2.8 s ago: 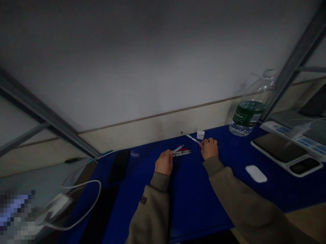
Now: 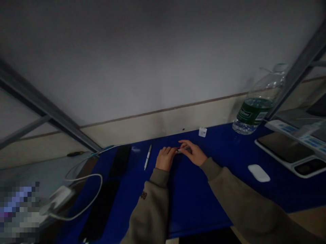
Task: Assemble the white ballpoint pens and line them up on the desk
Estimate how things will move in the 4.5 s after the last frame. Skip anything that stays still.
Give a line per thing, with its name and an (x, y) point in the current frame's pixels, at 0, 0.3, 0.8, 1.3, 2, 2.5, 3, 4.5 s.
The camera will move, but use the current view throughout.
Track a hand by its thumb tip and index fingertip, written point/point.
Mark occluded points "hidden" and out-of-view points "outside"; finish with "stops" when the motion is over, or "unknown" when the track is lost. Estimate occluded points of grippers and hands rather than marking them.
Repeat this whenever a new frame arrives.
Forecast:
white ballpoint pen: (178, 150) (179, 150) (178, 149) (176, 150) (167, 146) (164, 146) hidden (173, 149)
white pen barrel piece: hidden (183, 150) (182, 147) (184, 144) (202, 137) (201, 139) hidden (204, 139)
left hand: (177, 153)/(178, 150) (177, 152)/(177, 150) (177, 152)/(175, 151) (177, 152)/(174, 152) (169, 146)/(170, 153) (165, 144)/(167, 152) unknown
right hand: (182, 150)/(179, 143) (181, 154)/(180, 142) (184, 149)/(182, 144) (188, 142)/(186, 142) (199, 137)/(200, 137) (203, 139)/(204, 136) (191, 141)/(191, 137) (187, 147)/(184, 137)

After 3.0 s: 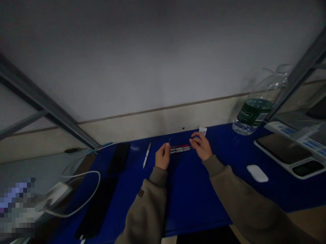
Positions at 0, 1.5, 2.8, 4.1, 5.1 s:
right hand: (190, 140)/(191, 136) (186, 145)/(184, 136) (184, 146)/(180, 144) (186, 144)/(181, 144) (186, 144)/(182, 144)

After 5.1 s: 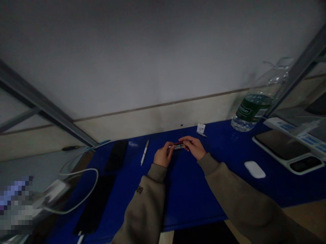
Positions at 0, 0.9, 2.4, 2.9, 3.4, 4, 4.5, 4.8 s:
white pen barrel piece: (202, 135) (202, 135) (189, 136) (181, 143) (178, 148) hidden hidden hidden
left hand: (174, 147)/(174, 146) (178, 152)/(176, 148) (176, 148)/(172, 152) (176, 149)/(172, 152) (179, 152)/(177, 146) stops
right hand: (184, 141)/(180, 141) (178, 146)/(170, 143) (189, 136)/(187, 135) (184, 138)/(182, 140) (178, 146)/(179, 149) (179, 147)/(176, 144) (179, 147)/(179, 148) (180, 147)/(180, 148)

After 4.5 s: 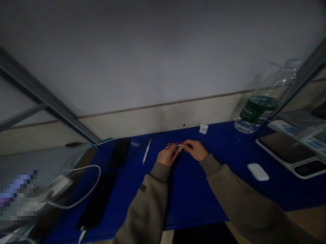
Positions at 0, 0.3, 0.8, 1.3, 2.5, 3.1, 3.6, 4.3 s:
white ballpoint pen: (179, 147) (179, 147) (179, 146) (179, 146) hidden (168, 140) (183, 139) (185, 140)
right hand: (182, 147)/(181, 148) (183, 146)/(182, 148) (183, 146)/(182, 146) (183, 148)/(181, 146) (179, 150)/(176, 145) (176, 153)/(174, 152) (191, 136)/(191, 140) (184, 142)/(183, 145)

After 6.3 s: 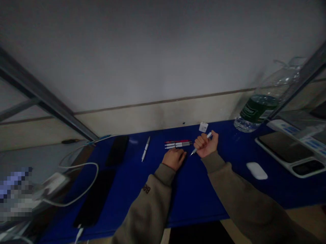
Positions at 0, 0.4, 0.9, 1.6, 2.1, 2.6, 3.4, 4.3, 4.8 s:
white ballpoint pen: (202, 144) (200, 145) (201, 143) (202, 142) (201, 144) (201, 144) (202, 143) (172, 138) (174, 144)
left hand: (187, 153)/(183, 157) (187, 154)/(184, 157) (186, 153)/(183, 157) (186, 153)/(183, 157) (185, 152)/(182, 157) (185, 152)/(182, 156) (186, 152)/(183, 156) (159, 135)/(161, 134) (171, 140)/(172, 140)
right hand: (212, 130)/(208, 142) (212, 131)/(208, 143) (211, 130)/(208, 142) (212, 130)/(209, 142) (212, 130)/(208, 142) (211, 130)/(208, 142) (213, 129)/(208, 142) (182, 144)/(179, 145) (176, 154)/(179, 158)

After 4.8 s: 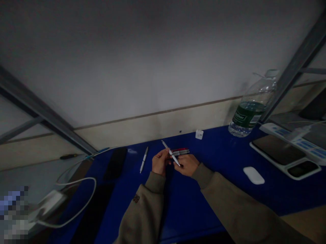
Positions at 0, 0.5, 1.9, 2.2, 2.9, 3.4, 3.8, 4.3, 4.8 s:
white ballpoint pen: (172, 154) (154, 149) (147, 160) stops
white ballpoint pen: (172, 156) (172, 156) (178, 160) (175, 159) (172, 155) stops
left hand: (169, 150)/(170, 150) (155, 153)/(154, 153) (177, 160)/(174, 157) (175, 160)/(174, 157) (170, 155)/(169, 155) (173, 157)/(173, 153) stops
right hand: (174, 163)/(177, 168) (175, 159)/(178, 163) (179, 161)/(179, 158) (177, 160)/(177, 157) (177, 157)/(174, 155) (178, 153)/(177, 150) stops

